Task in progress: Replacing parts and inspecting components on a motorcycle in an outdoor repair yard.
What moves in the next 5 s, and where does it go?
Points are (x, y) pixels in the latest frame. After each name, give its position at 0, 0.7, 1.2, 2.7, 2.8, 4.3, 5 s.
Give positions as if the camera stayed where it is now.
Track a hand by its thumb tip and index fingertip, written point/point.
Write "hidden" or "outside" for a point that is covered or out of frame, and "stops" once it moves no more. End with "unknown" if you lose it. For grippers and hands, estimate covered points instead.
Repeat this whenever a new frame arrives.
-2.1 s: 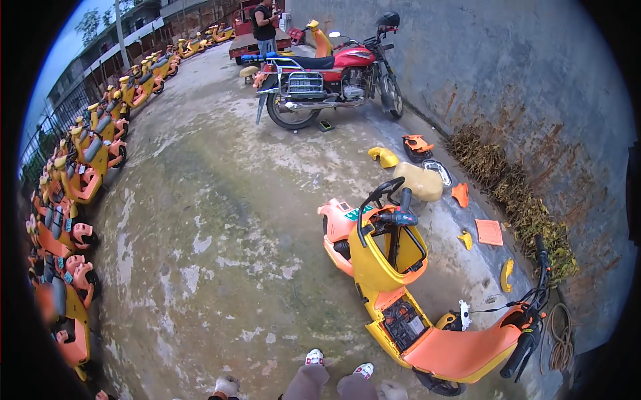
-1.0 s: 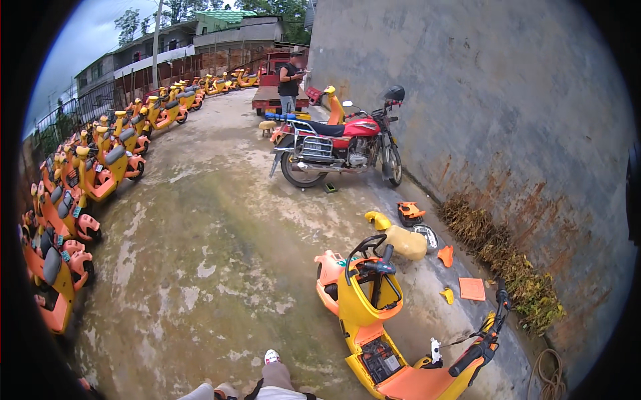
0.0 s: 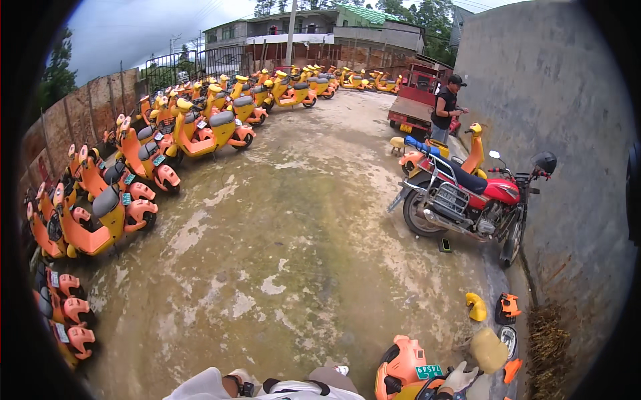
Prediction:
left hand: (249, 383)/(245, 382) (316, 306)/(311, 307) (384, 264)/(379, 266) (481, 267)/(479, 269) (484, 268)/(481, 269) (487, 274)/(484, 274) (488, 295)/(487, 295)
right hand: (469, 364)/(479, 367) (463, 386)/(480, 380) (456, 385)/(474, 394) (468, 349)/(465, 352) (472, 348)/(468, 351) (511, 310)/(509, 312) (499, 319)/(499, 324)

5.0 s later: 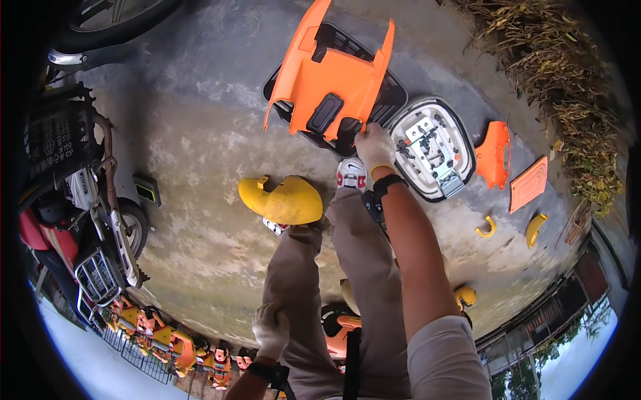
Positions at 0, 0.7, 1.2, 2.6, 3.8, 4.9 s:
orange plastic body panel with two prongs: (334, 80) (355, 91) (340, 160) (455, 159) stops
small flat black device: (324, 113) (349, 121) (351, 205) (265, 313) (67, 292) (108, 333)
screwdriver with red and black handle: hidden hidden (345, 81) (323, 78) hidden hidden
left hand: (281, 313)/(279, 305) (280, 308)/(279, 301) (341, 232)/(322, 198) (295, 320)/(264, 301) (77, 273)/(78, 262) (121, 322)/(120, 310)
right hand: (362, 133)/(374, 128) (384, 139)/(387, 136) (374, 212)/(376, 205) (339, 89)/(356, 83) (219, 243)/(241, 195) (175, 302)/(179, 284)

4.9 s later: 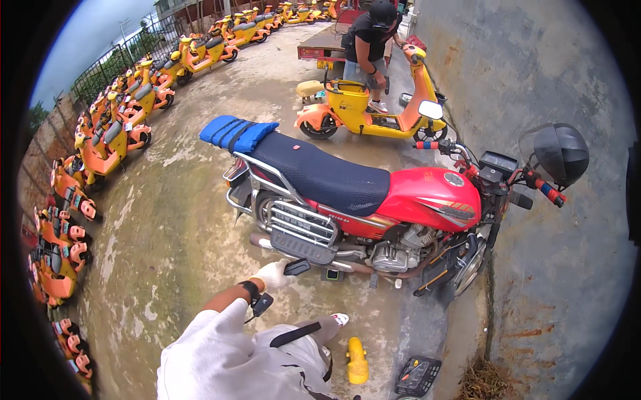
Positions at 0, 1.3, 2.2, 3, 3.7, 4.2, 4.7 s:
screwdriver with red and black handle: hidden (284, 381) (214, 396) outside (176, 369) (181, 381) outside
left hand: (293, 279)/(286, 265) (225, 163)/(210, 154) (294, 317)/(300, 312) (316, 322)/(314, 316) (279, 322)/(284, 318) (258, 308)/(263, 302) (254, 320)/(256, 311)
right hand: (370, 364)/(376, 363) (285, 387)/(285, 389) (213, 384)/(214, 389) (200, 387)/(196, 382) (185, 370)/(188, 370) (189, 382)/(190, 380) outside

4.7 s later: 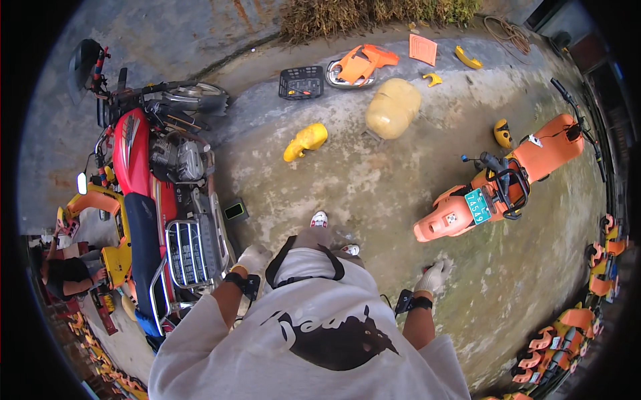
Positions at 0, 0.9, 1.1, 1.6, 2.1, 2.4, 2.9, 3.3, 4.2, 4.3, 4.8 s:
screwdriver with red and black handle: (428, 269) (435, 269) (428, 260) (409, 264) (410, 257) (414, 246) (423, 235) (427, 245) (423, 265) (423, 270) (420, 271)
left hand: (272, 255)/(268, 257) (277, 253)/(279, 249) (280, 244)/(282, 243) (271, 241)/(270, 243) (272, 236)/(269, 241) (279, 244)/(277, 248) (282, 245)/(283, 243) (282, 243)/(283, 242) (277, 243)/(274, 245) (274, 242)/(272, 244) (282, 245)/(277, 246)
right hand: (444, 261)/(445, 257) (431, 258)/(431, 259) (430, 249)/(430, 250) (412, 249)/(411, 251) (411, 243)/(409, 241) (414, 231)/(412, 230) (422, 235)/(428, 219) (430, 230)/(429, 233) (433, 249)/(430, 253) (434, 254)/(430, 259) (427, 266)/(427, 265)

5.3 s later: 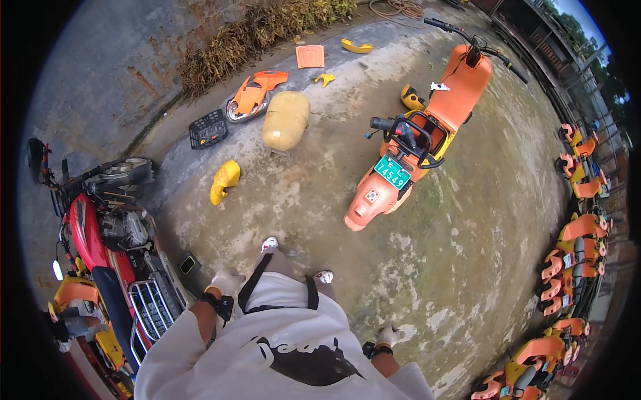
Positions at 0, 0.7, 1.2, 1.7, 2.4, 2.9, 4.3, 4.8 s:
screwdriver with red and black handle: (388, 331) (397, 267) (437, 168) (429, 151) (294, 289) (273, 307) (492, 247) (511, 225)
left hand: (246, 277)/(240, 278) (257, 229)/(250, 234) (245, 185)/(240, 190) (277, 119)/(272, 124) (380, 113)/(389, 108) (410, 138)/(429, 124) (424, 158)/(428, 135) (467, 165)/(463, 160)
right hand: (390, 326)/(392, 326) (393, 266)/(398, 264) (431, 164)/(432, 170) (425, 146)/(430, 153) (294, 282)/(288, 286) (274, 302)/(268, 300) (492, 247)/(489, 249) (512, 220)/(511, 225)

